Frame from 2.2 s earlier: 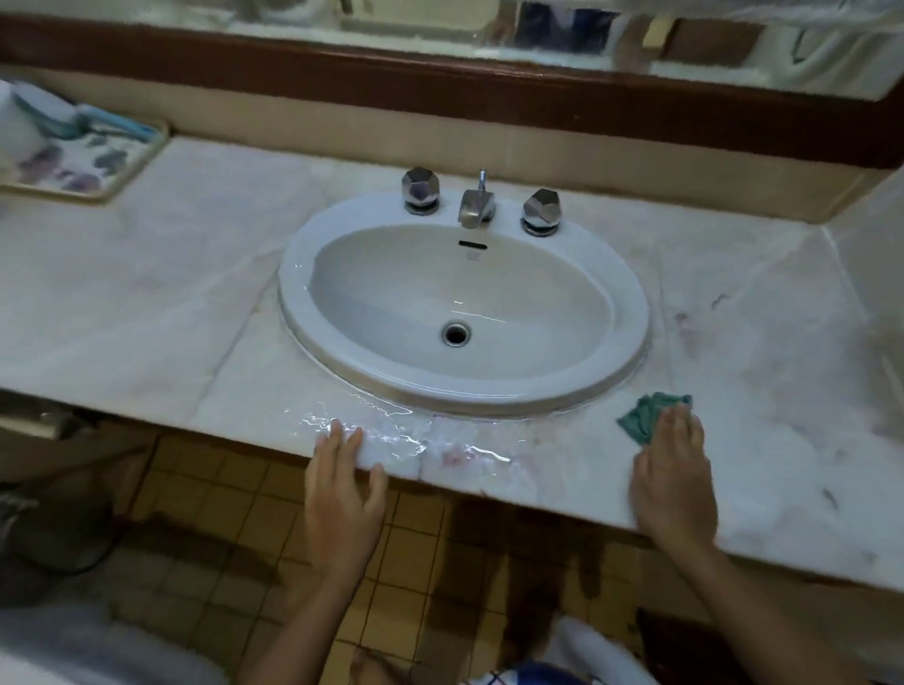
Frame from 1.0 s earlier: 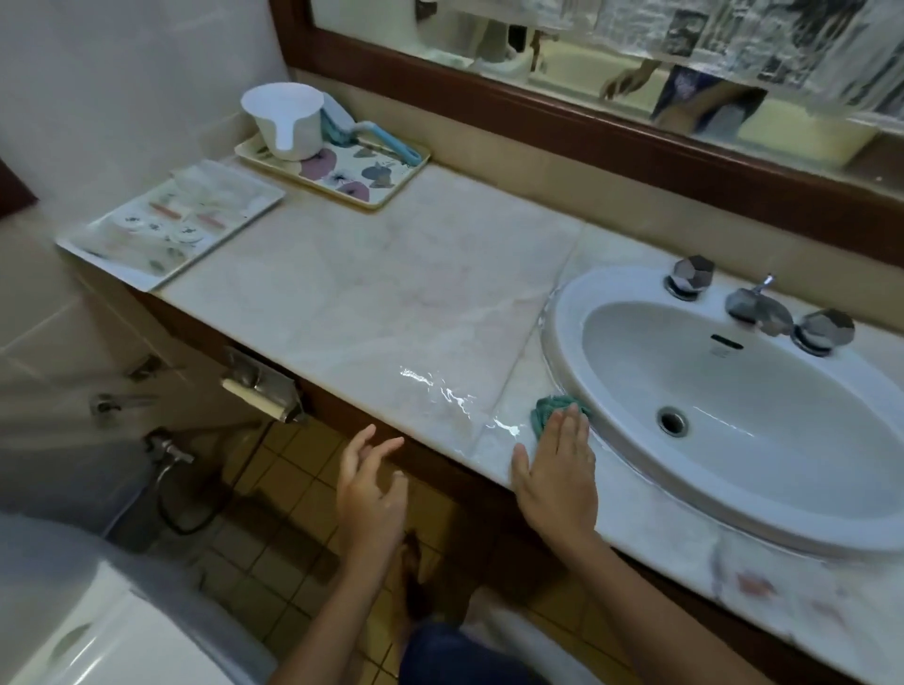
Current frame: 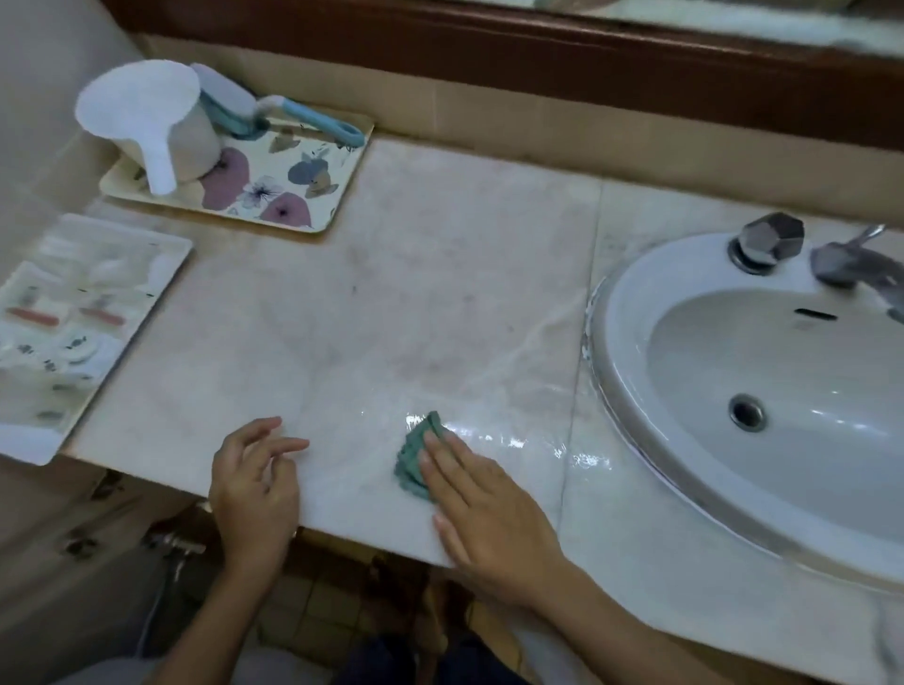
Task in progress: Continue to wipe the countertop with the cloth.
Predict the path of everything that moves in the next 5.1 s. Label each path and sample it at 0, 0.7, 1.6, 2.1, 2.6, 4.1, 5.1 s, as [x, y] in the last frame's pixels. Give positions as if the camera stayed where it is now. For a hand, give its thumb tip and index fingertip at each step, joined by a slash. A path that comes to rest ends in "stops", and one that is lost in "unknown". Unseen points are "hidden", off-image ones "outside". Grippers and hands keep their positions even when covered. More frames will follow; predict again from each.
green cloth: [418, 458] [406, 418] [348, 445] [533, 310] [321, 427] [171, 350] [477, 349]
left hand: [279, 468]/[307, 449] [327, 436]/[356, 432] [290, 428]/[304, 403] [292, 424]/[298, 392] [276, 420]/[288, 400] [167, 468]/[155, 430] [234, 440]/[232, 410]
right hand: [438, 511]/[426, 453] [413, 466]/[419, 411] [348, 504]/[360, 443] [518, 329]/[560, 297] [342, 482]/[333, 424] [178, 384]/[180, 335] [453, 388]/[488, 352]

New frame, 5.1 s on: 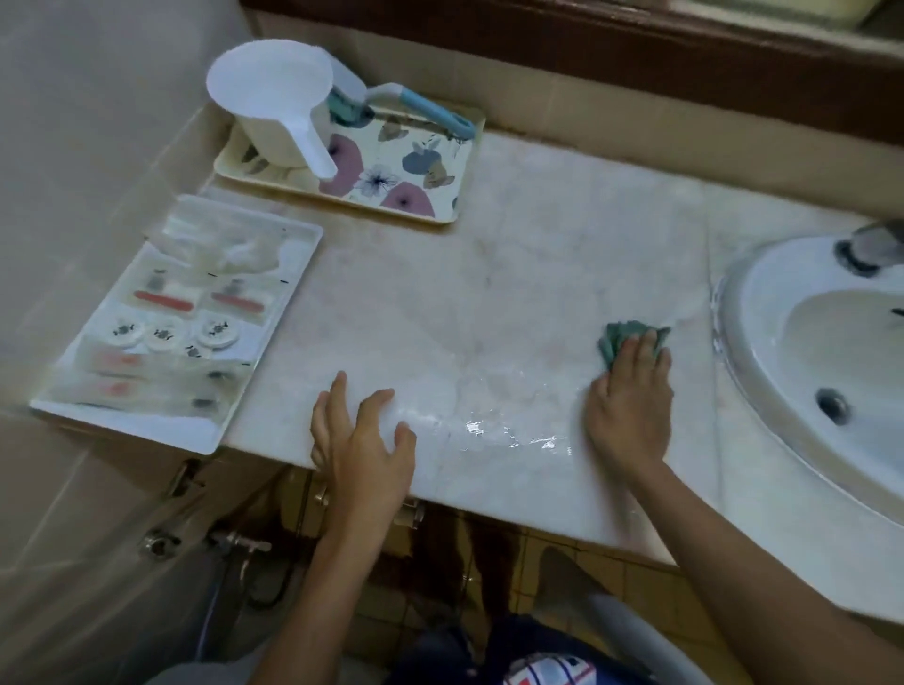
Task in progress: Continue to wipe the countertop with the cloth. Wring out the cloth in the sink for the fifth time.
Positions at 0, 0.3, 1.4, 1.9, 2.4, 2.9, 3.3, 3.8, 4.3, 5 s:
green cloth: [627, 340] [446, 324] [603, 249] [672, 272] [795, 489] outside outside outside outside outside
left hand: [400, 427]/[393, 397] [404, 396]/[411, 366] [543, 267]/[545, 247] [544, 271]/[543, 255] [543, 271]/[543, 250] [651, 421]/[658, 402] [816, 502]/[866, 470] outside outside outside
right hand: [606, 378]/[632, 344] [466, 356]/[455, 312] [599, 270]/[611, 241] [666, 298]/[694, 273] [790, 525]/[817, 497] outside outside outside outside outside

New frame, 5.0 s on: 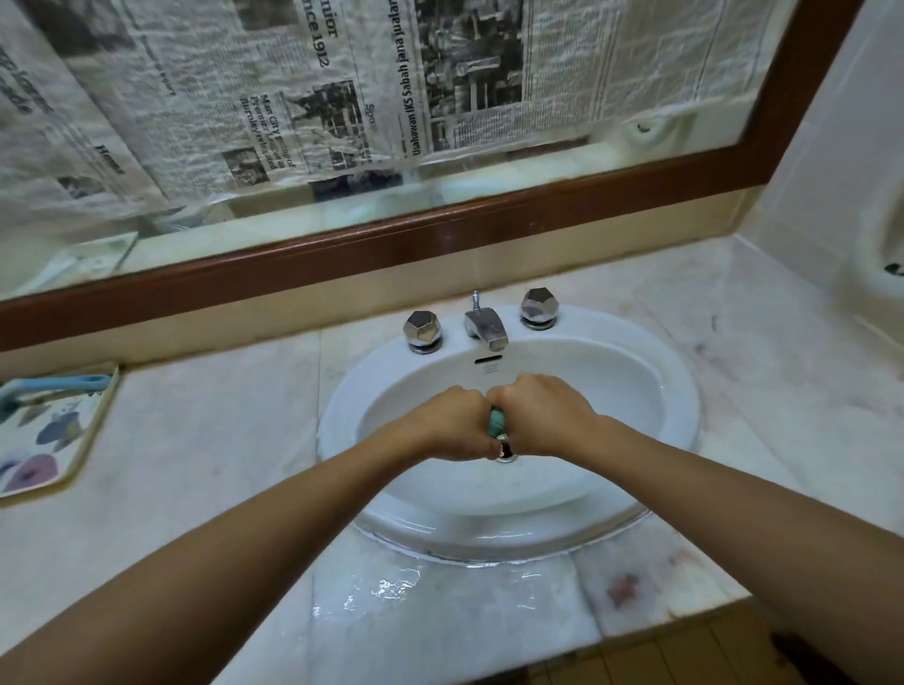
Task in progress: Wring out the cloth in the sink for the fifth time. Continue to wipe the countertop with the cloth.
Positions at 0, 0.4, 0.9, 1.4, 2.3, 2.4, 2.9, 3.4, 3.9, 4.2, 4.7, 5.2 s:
green cloth: [497, 421] [451, 527] [315, 504] [259, 429] [252, 572] [268, 569] [220, 414] [213, 527] outside [154, 537] outside [253, 557]
left hand: [495, 446]/[479, 439] [420, 519]/[400, 490] [220, 644]/[209, 621] outside outside outside outside outside outside outside outside [180, 625]/[195, 599]
right hand: [506, 430]/[497, 412] [457, 557]/[438, 525] [339, 533]/[329, 516] [292, 458]/[280, 438] [266, 621]/[268, 585] [293, 604]/[285, 575] [203, 435]/[232, 397] [232, 548]/[210, 512] [2, 680]/outside [169, 555]/[154, 521] outside [254, 602]/[261, 540]

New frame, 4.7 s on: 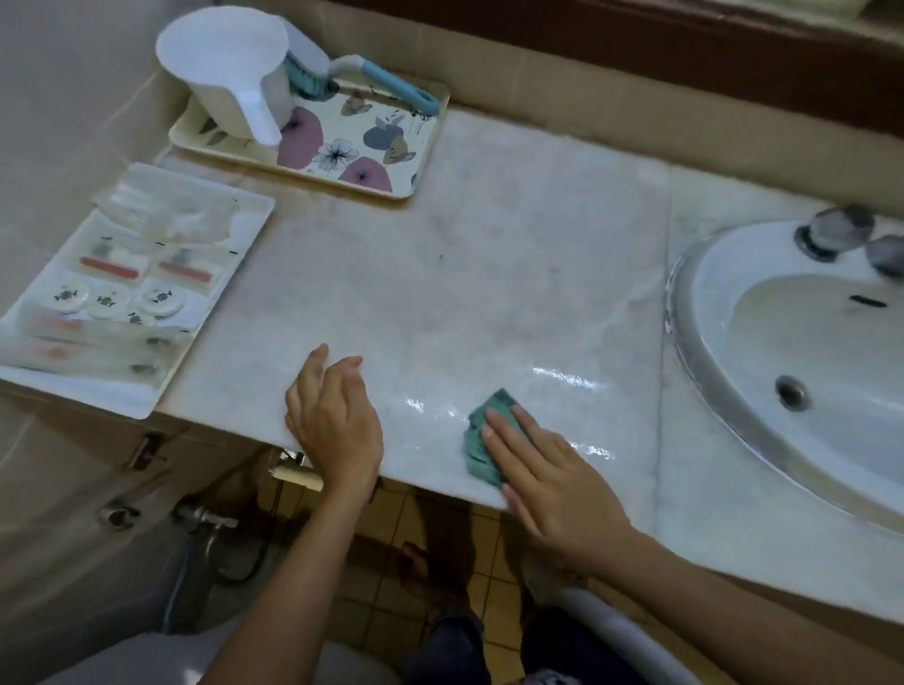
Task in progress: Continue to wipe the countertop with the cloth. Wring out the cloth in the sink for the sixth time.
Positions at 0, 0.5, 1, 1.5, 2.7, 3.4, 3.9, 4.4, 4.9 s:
green cloth: [489, 436] [618, 382] outside outside outside outside outside outside outside
left hand: [346, 372]/[365, 363] [576, 413]/[586, 396] [853, 515]/[862, 506] outside outside outside outside outside outside
right hand: [505, 483]/[490, 429] [612, 422]/[626, 370] outside outside outside outside outside outside outside

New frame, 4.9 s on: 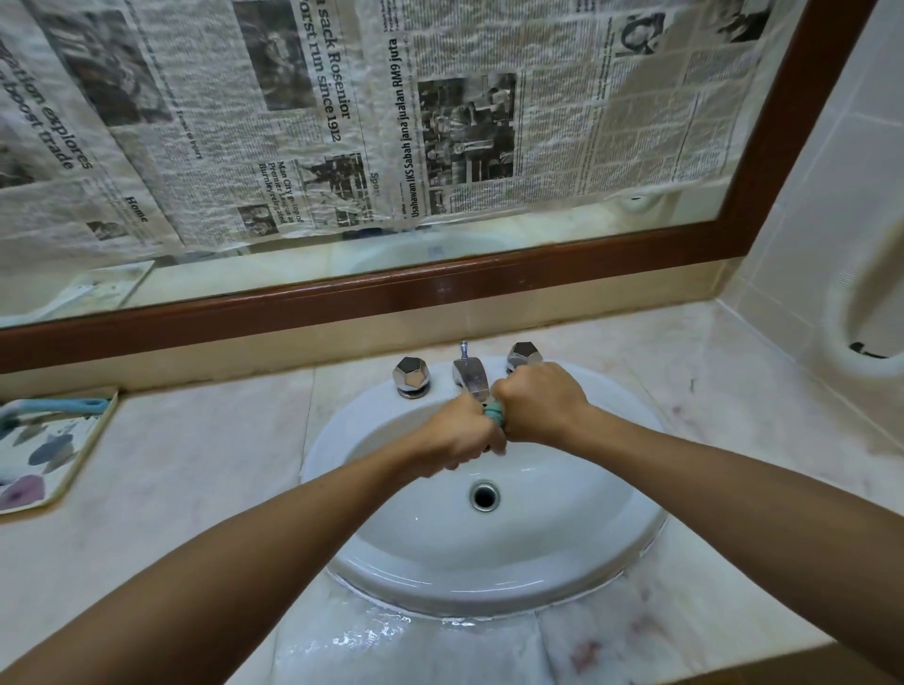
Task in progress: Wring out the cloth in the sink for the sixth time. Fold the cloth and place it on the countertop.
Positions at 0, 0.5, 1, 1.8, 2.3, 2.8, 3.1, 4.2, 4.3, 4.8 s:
green cloth: [494, 412] [488, 436] [487, 505] [485, 494] [478, 549] [475, 562] [474, 575] [50, 678] [40, 646] [52, 588]
left hand: [497, 447]/[484, 435] [512, 457]/[484, 447] [477, 516]/[470, 505] [485, 511]/[491, 516] [476, 513]/[453, 509] [441, 528]/[463, 531] [459, 569]/[450, 546] outside outside outside
right hand: [506, 416]/[508, 402] [509, 430]/[512, 411] [500, 530]/[505, 514] [490, 522]/[499, 525] [478, 561]/[475, 555] [470, 526]/[462, 516] [469, 528]/[462, 515] [19, 670]/outside [3, 637]/outside outside

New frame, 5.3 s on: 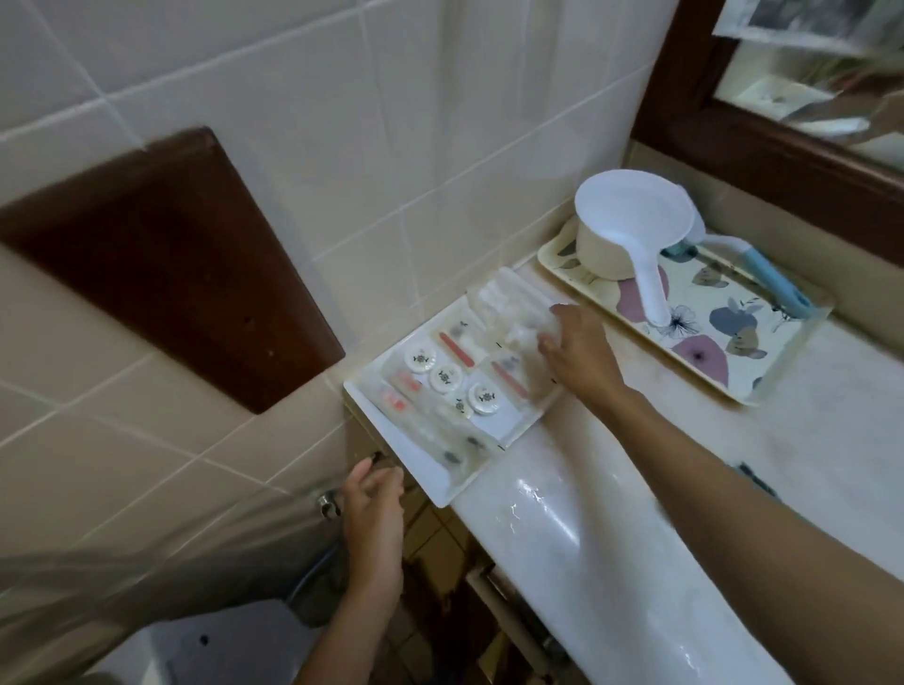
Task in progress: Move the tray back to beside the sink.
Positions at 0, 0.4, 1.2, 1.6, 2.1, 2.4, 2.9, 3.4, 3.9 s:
white tray of toiletries: [466, 379] [468, 384] [613, 542] outside outside hidden hidden hidden outside
left hand: [396, 469]/[373, 456] [394, 453]/[391, 427] [474, 476]/[497, 453] outside outside unknown
right hand: [543, 335]/[554, 307] [551, 330]/[558, 325] [794, 629]/[798, 611] outside unknown

